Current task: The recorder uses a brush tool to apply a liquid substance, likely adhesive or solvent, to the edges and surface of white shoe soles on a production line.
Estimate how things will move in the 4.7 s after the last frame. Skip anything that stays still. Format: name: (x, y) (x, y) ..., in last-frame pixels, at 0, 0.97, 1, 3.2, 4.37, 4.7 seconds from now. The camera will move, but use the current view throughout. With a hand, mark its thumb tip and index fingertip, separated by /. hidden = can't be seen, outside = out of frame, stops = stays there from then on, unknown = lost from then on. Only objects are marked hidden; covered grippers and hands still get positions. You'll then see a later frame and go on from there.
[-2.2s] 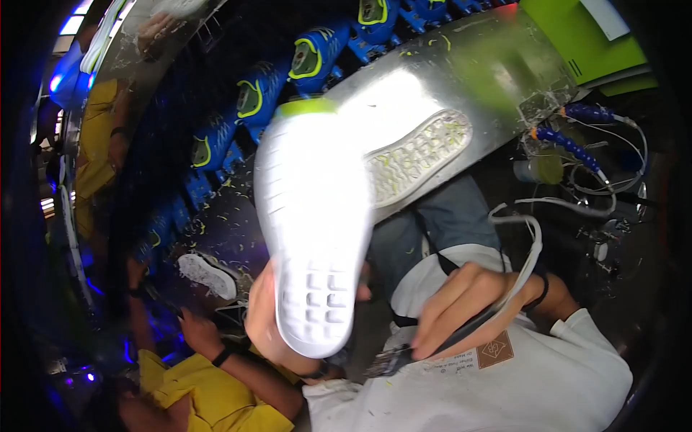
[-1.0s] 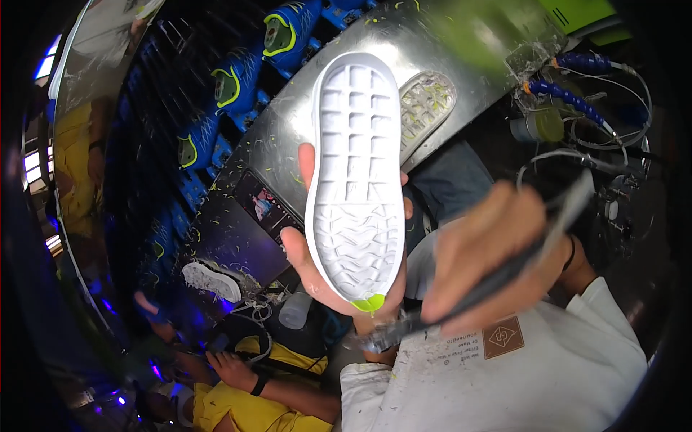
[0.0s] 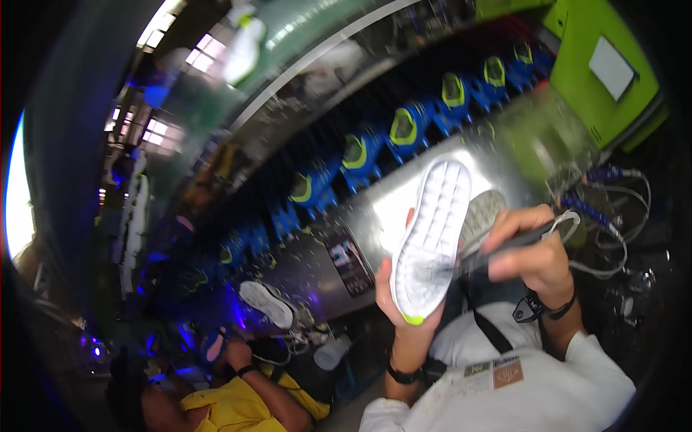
black glue brush with feed tube: (495, 252) (502, 238) (503, 241) (522, 217) (428, 343) (429, 358)
white sole with lime toe: (431, 240) (109, 243) (109, 243) hidden hidden hidden
white sole with lime toe: (244, 51) (241, 67) (246, 65) (325, 147) (399, 278) (313, 310)
left hand: (376, 259)/(414, 213) (239, 75)/(235, 80) (233, 80)/(229, 82) (363, 201)/(314, 172) (362, 293)/(403, 275) (306, 339)/(311, 312)
right hand: (482, 261)/(480, 241) (514, 244)/(515, 230) (513, 246)/(514, 233) (537, 222)/(533, 203) (416, 350)/(408, 338) (434, 367)/(422, 360)

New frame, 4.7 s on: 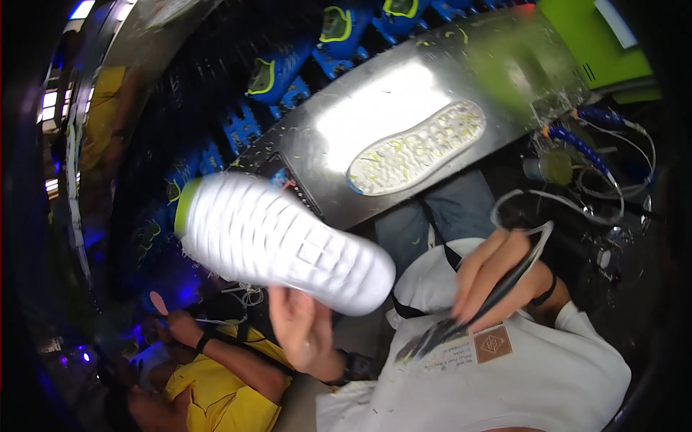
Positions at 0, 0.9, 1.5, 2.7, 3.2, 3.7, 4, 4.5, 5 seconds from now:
black glue brush with feed tube: (476, 313) (415, 318) (483, 252) (471, 316) (483, 93) (428, 95) (405, 97) (459, 143) (463, 128)
white sole with lime toe: (284, 244) (359, 221) (409, 209) (307, 111) hidden hidden hidden hidden hidden
left hand: (282, 294)/(282, 246) (320, 257)/(335, 208) (346, 215)/(398, 156) (224, 163)/(275, 52) (379, 51)/(394, 64) (281, 215)/(294, 203) (286, 234)/(296, 224) (252, 208)/(255, 188) (116, 235)/(112, 209)
right hand: (479, 324)/(471, 318) (402, 308)/(390, 294) (477, 266)/(467, 250) (456, 316)/(457, 298) (527, 102)/(513, 81) unknown

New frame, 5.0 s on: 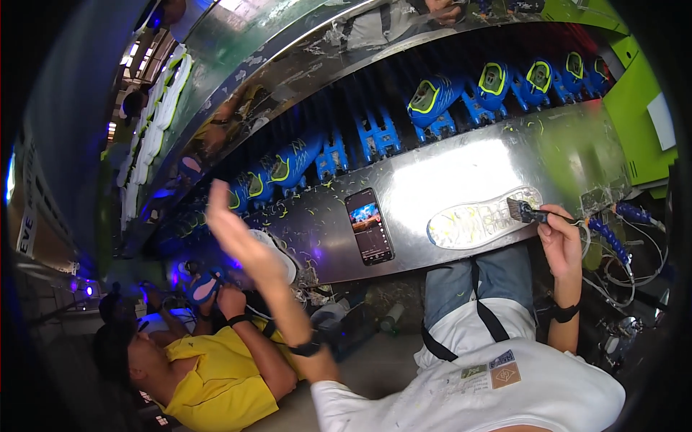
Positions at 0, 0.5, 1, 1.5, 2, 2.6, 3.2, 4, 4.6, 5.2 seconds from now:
black glue brush with feed tube: (541, 216) (541, 217) (517, 227) (519, 258) (487, 304) (470, 324) (465, 265) (480, 329) (455, 350) (446, 305)
white sole with lime toe: hidden (185, 80) (217, 166) (473, 281) (431, 275) (480, 267) (421, 281) (436, 257) (469, 264) (413, 242)
left hand: (235, 201)/(231, 174) (180, 99)/(174, 100) (229, 217)/(208, 216) (470, 319)/(473, 289) (417, 308)/(440, 287) (432, 266)/(454, 257) (393, 292)/(421, 260) (386, 262)/(426, 224) (364, 270)/(433, 260) (375, 262)/(406, 219)
right hand: (553, 219)/(547, 208) (551, 219)/(545, 207) (523, 239)/(522, 220) (516, 271)/(522, 249) (471, 313)/(468, 300) (470, 335)/(467, 320) (452, 278)/(453, 261) (462, 347)/(456, 330) (446, 352)/(443, 337) (438, 302)/(434, 291)

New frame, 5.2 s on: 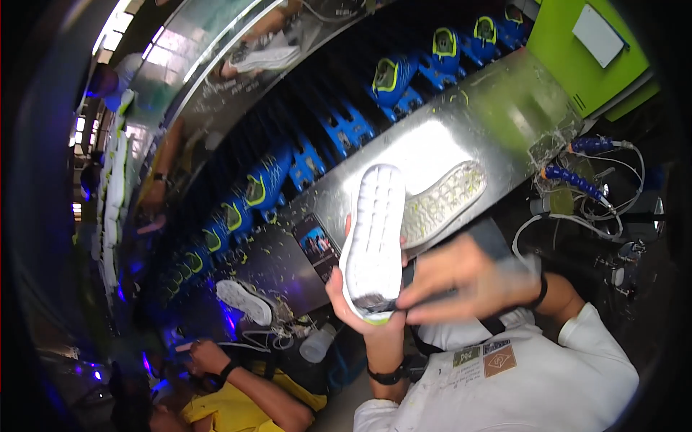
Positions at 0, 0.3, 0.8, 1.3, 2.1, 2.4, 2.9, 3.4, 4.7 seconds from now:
black glue brush with feed tube: (427, 296) (506, 142) (491, 194) (482, 213) (490, 221) (463, 259) (426, 320) (424, 337) (407, 310)
white sole with lime toe: (374, 243) (381, 196) (115, 161) (136, 166) hidden hidden hidden hidden hidden
white sole with lime toe: hidden hidden hidden (108, 194) (182, 197) (400, 291) (379, 277) (420, 265) (374, 286)
left hand: (334, 272)/(358, 220) (327, 238)/(342, 144) (133, 163)/(112, 165) (113, 192)/(115, 206) (212, 225)/(199, 210) (414, 326)/(420, 297) (368, 320)/(396, 283) (363, 271)/(404, 266) (339, 310)/(366, 269)
right hand: (417, 295)/(408, 284) (527, 134)/(524, 127) (499, 195)/(495, 182) (488, 222)/(485, 202) (498, 230)/(491, 209) (455, 269)/(454, 244) (421, 333)/(413, 321) (429, 349)/(415, 340) (400, 340)/(391, 322)

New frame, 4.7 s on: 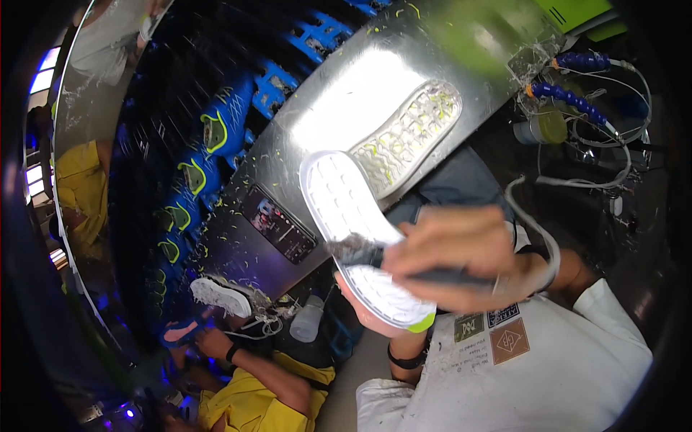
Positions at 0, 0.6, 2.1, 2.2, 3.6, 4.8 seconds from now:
black glue brush with feed tube: (416, 269) (449, 331) (418, 204) (421, 197) (409, 328) (405, 330)
white sole with lime toe: (364, 242) (395, 225) hidden hidden hidden hidden
white sole with lime toe: hidden hidden (56, 215) (60, 209) (388, 230) (343, 243)
left hand: (327, 279)/(349, 221) (297, 266)/(337, 183) (60, 222)/(66, 228) (58, 247)/(68, 254) (315, 273)/(349, 244) (283, 287)/(296, 220)
right hand: (414, 308)/(399, 290) (444, 333)/(426, 333) (444, 210)/(433, 180) (443, 215)/(432, 184) (405, 340)/(387, 340) (390, 349)/(375, 338)

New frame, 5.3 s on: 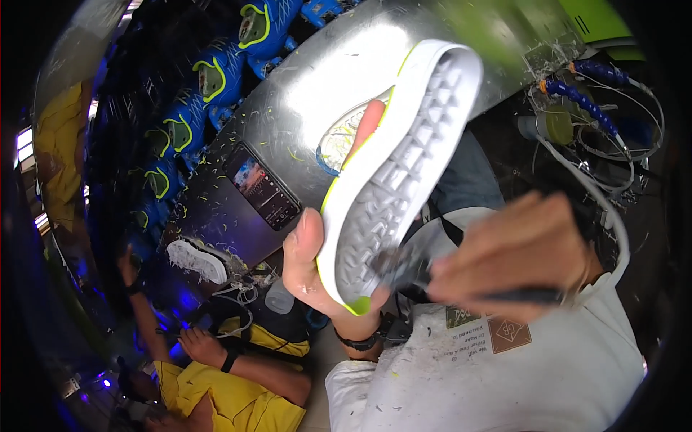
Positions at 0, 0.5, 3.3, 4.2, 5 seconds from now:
black glue brush with feed tube: (470, 284) (465, 314) (385, 341) (356, 313) (395, 334)
white sole with lime toe: (396, 178) (358, 153) hidden hidden hidden
white sole with lime toe: hidden hidden (320, 222) (315, 245) (311, 215)
left hand: (273, 217)/(363, 118) (246, 232)/(311, 107) (262, 261)/(300, 233) (287, 281)/(308, 228) (226, 286)/(253, 187)
right hand: (459, 294)/(449, 283) (450, 339)/(432, 320) (382, 356)/(359, 355) (358, 332)/(340, 315) (369, 361)/(349, 347)

